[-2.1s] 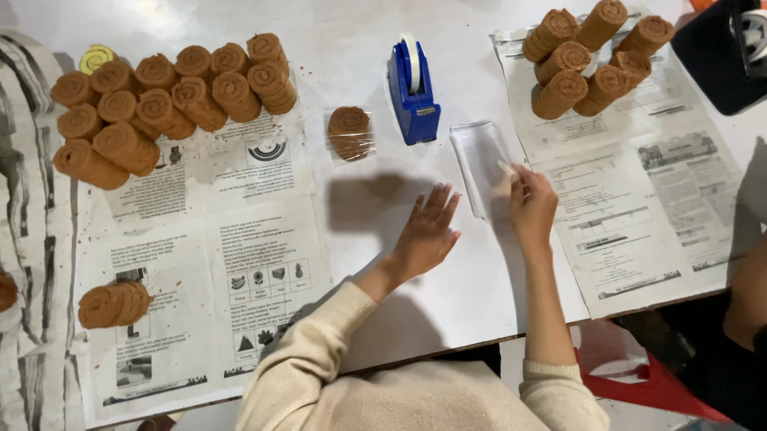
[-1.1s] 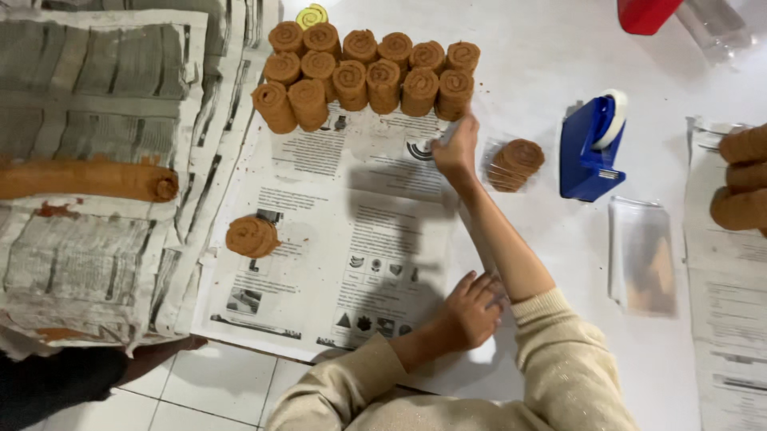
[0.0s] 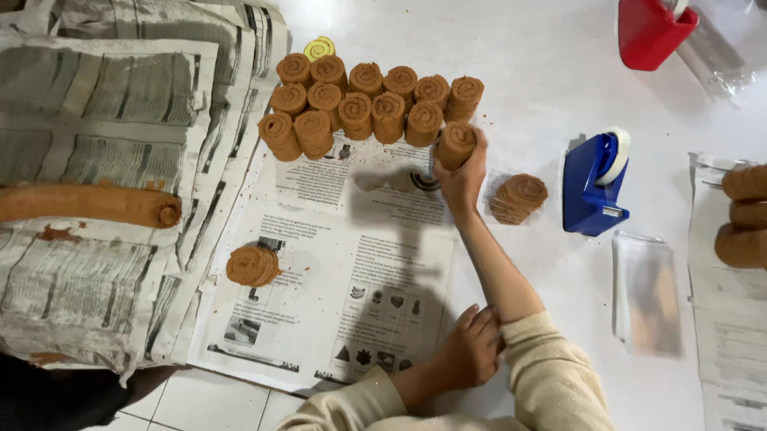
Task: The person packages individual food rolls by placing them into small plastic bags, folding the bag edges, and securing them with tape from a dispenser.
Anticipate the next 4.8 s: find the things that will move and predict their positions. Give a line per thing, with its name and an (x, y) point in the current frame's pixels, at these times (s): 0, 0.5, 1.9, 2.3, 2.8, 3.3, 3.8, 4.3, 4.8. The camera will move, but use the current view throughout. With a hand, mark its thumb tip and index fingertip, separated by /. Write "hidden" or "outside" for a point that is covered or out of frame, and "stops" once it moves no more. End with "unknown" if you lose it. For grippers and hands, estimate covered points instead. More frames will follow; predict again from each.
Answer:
stack of brown roll slices: (455, 145) (413, 264) (416, 271) stops
brown spiral roll slice: hidden hidden (519, 295) (513, 311) (521, 318) stops
clear plastic bag: hidden hidden (500, 334) (507, 328) (515, 339) (521, 321) (518, 315) (524, 309) (523, 316)
left hand: (501, 354)/(503, 340) (501, 354)/(513, 332) (497, 358)/(503, 342) (506, 369)/(507, 342) (510, 371)/(501, 347) (507, 319)/(502, 312) (513, 340)/(515, 331) (513, 334)/(522, 326) (513, 332)/(522, 322)
right hand: (435, 157)/(471, 128) (404, 288)/(420, 239) (511, 320)/(511, 276) (508, 335)/(508, 290) (525, 363)/(526, 356) (538, 342)/(538, 335) (537, 325)/(536, 314) (536, 299)/(539, 292) (530, 331)/(532, 327)

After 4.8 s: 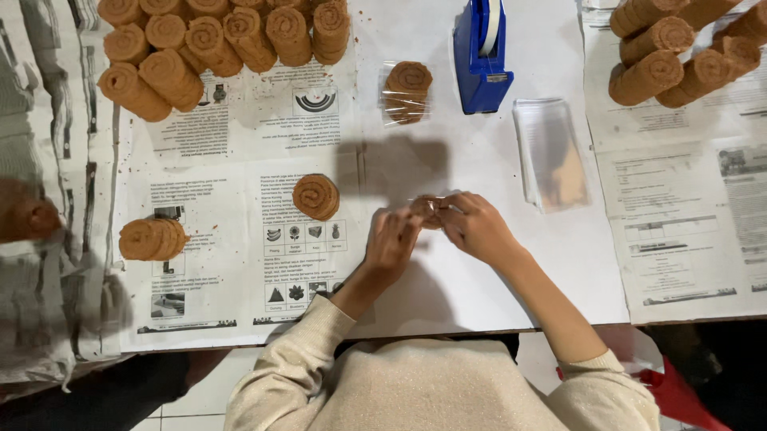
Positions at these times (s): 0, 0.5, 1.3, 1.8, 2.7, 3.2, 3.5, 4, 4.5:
brown spiral roll slice: (429, 212) (448, 202) (450, 200) (448, 199) (444, 196) (447, 197) (444, 192) (442, 191) (443, 169)
clear plastic bag: (429, 208) (448, 202) (451, 200) (449, 199) (444, 196) (444, 196) (444, 192) (442, 191) (443, 169)
left hand: (420, 226)/(426, 214) (427, 215)/(435, 205) (434, 214)/(438, 204) (434, 210)/(439, 202) (438, 209)/(439, 204) (433, 217)/(444, 209) (430, 221)/(443, 213) (424, 219)/(439, 207) (452, 218)/(464, 195)
right hand: (440, 221)/(444, 218) (522, 105)/(522, 93) (495, 67)/(506, 67) (494, 87)/(496, 88) (450, 201)/(450, 202) (447, 201)/(449, 202) (447, 196)/(462, 171) (441, 211)/(442, 195) (569, 170)/(586, 163)

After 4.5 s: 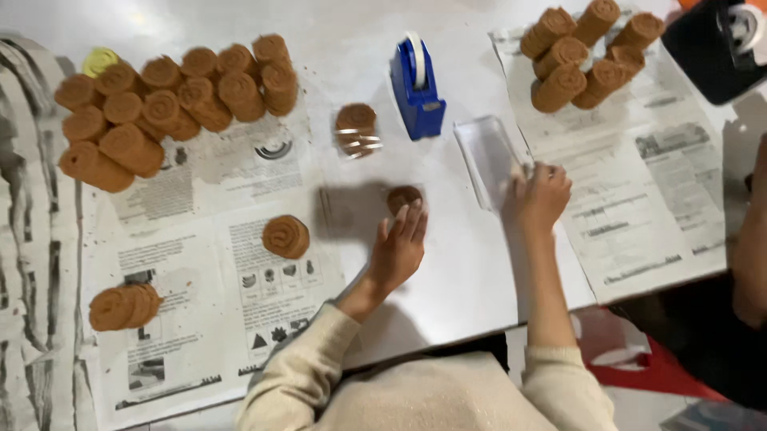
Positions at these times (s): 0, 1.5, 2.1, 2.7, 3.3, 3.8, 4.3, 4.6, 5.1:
brown spiral roll slice: hidden (283, 248) (298, 241) (410, 269) stops
clear plastic bag: (503, 174) hidden hidden (411, 284) (420, 288) (415, 270) (413, 265) (416, 259) (422, 252)
left hand: (421, 242)/(427, 219) (417, 311)/(417, 294) (414, 312)/(415, 295) (419, 314)/(412, 303) (422, 314)/(410, 302) (403, 269)/(400, 271) (412, 283)/(416, 269) (411, 286)/(413, 268) (411, 282)/(410, 261)
right hand: (515, 181)/(528, 173) (308, 258)/(270, 237) (311, 266)/(289, 226) (417, 292)/(406, 250) (438, 306)/(435, 299) (427, 276)/(431, 262) (428, 292)/(414, 283) (438, 237)/(438, 221) (438, 242)/(440, 231)

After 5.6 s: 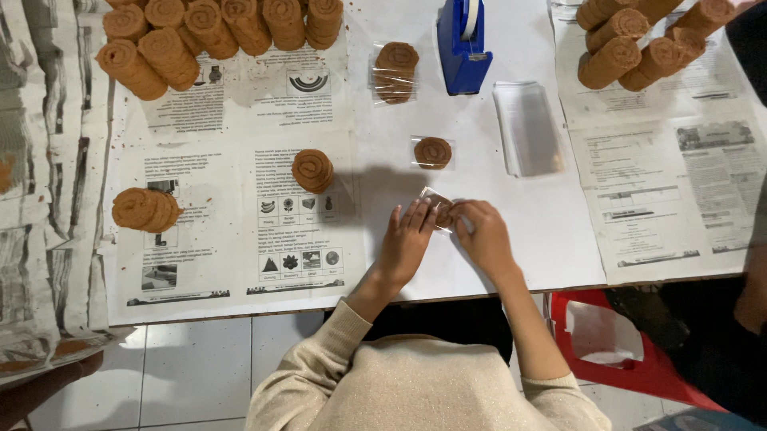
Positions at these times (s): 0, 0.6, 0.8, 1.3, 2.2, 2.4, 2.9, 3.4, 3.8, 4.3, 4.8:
brown spiral roll slice: (439, 212) (438, 210) (447, 202) (454, 196) stops
clear plastic bag: (437, 210) (438, 208) (447, 202) (454, 195) (457, 194) (457, 192) (456, 193) stops
left hand: (426, 229)/(436, 211) (429, 221)/(428, 211) (440, 213)/(434, 208) (451, 211)/(444, 200) (446, 213)/(445, 198) (445, 213)/(445, 198) (446, 213)/(446, 199) (436, 211)/(447, 196) (436, 210)/(450, 198) (440, 217)/(447, 210) (437, 216)/(448, 206)
right hand: (457, 219)/(453, 214) (450, 232)/(445, 225) (491, 167)/(486, 157) (473, 51)/(479, 58) (477, 64)/(483, 68) (477, 68)/(479, 77) (476, 106)/(482, 110) (461, 198)/(461, 197) (455, 195)/(456, 193) (455, 194)/(472, 171) (456, 189)/(470, 178)

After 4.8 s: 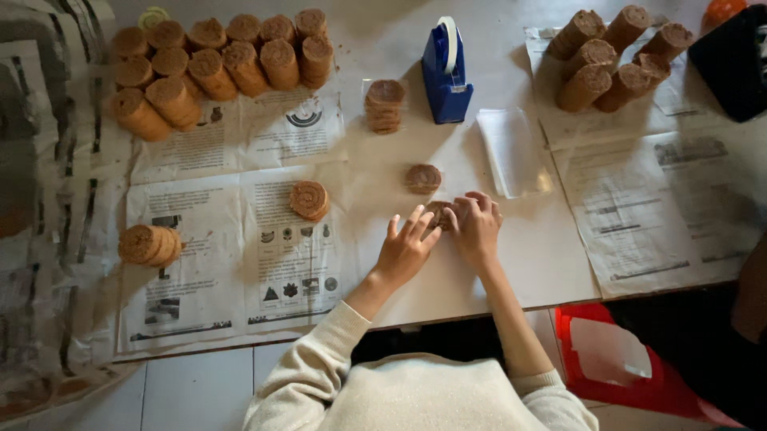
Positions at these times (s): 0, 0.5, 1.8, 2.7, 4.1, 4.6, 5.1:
brown spiral roll slice: (440, 215) (446, 173) (427, 172) stops
brown spiral roll slice: hidden hidden hidden hidden (417, 227) (412, 242) (416, 243)
clear plastic bag: (440, 215) (446, 173) (427, 172) stops
clear plastic bag: hidden hidden (520, 168) (416, 249) (416, 260) stops
left hand: (429, 239)/(439, 229) (406, 217)/(399, 189) (421, 221)/(400, 184) (409, 292)/(406, 270) (406, 286)/(407, 268) (409, 292)/(404, 271) (413, 292)/(404, 265)
right hand: (446, 212)/(459, 202) (451, 177)/(466, 160) (528, 184)/(532, 167) (430, 253)/(439, 245) (415, 247)/(411, 204) (415, 264)/(414, 221) (433, 275)/(429, 272)

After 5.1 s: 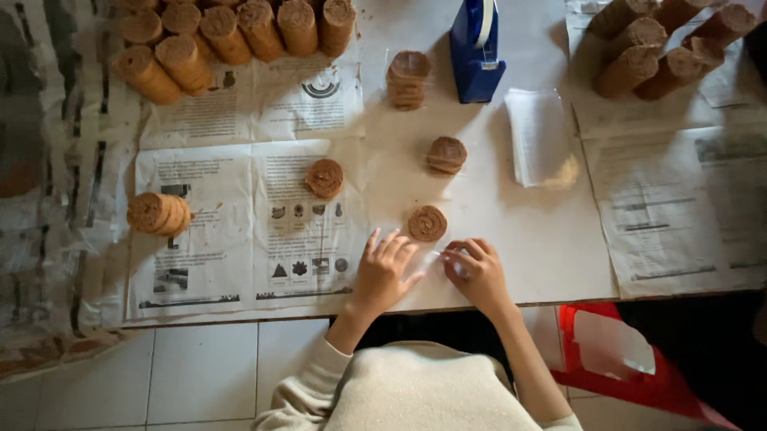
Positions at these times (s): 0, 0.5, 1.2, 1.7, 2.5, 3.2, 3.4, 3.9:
brown spiral roll slice: (427, 224) (427, 224) (433, 219) (433, 218) (433, 218) (434, 213) stops
clear plastic bag: (429, 244) (434, 231) (432, 218) (437, 208) (427, 214) (435, 213) stops
left hand: (423, 276)/(416, 248) (424, 230)/(422, 230) (428, 235)/(431, 219) (427, 250)/(437, 228) (426, 231)/(429, 223) (423, 226)/(427, 219) stops
right hand: (445, 261)/(442, 257) (454, 232)/(455, 223) (443, 244)/(433, 234) (451, 193)/(456, 186) (446, 227)/(440, 226) (492, 158)/(491, 146) (508, 81)/(508, 73) (486, 50)/(494, 58)

